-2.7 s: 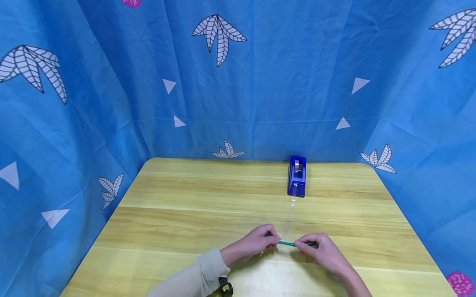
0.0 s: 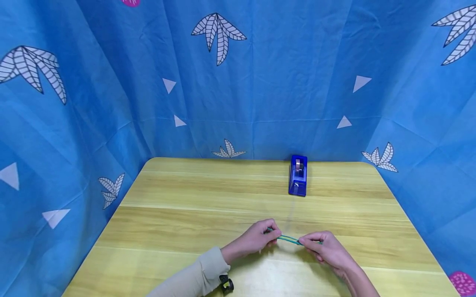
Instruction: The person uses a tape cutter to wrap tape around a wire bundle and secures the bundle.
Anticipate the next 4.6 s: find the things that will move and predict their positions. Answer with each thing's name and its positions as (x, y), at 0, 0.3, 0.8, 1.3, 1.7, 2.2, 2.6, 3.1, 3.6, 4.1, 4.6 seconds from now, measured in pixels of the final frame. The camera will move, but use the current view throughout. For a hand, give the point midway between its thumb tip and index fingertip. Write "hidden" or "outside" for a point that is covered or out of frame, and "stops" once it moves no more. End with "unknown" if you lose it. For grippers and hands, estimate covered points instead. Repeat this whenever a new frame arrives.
right hand: (299, 242) (300, 240) (300, 238) (300, 233) (298, 234) (300, 233) (299, 233) (299, 231) (299, 239) (302, 233) (301, 232)

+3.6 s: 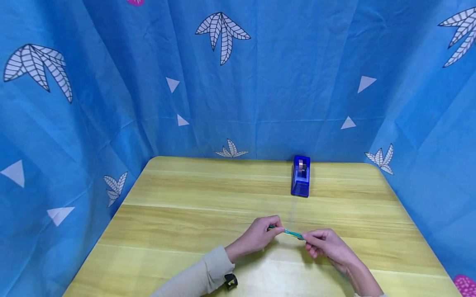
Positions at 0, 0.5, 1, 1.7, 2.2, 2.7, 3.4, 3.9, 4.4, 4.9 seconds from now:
right hand: (302, 239) (304, 234) (304, 233) (302, 229) (301, 232) (302, 230) (306, 219) (304, 226) (302, 232) (300, 229)

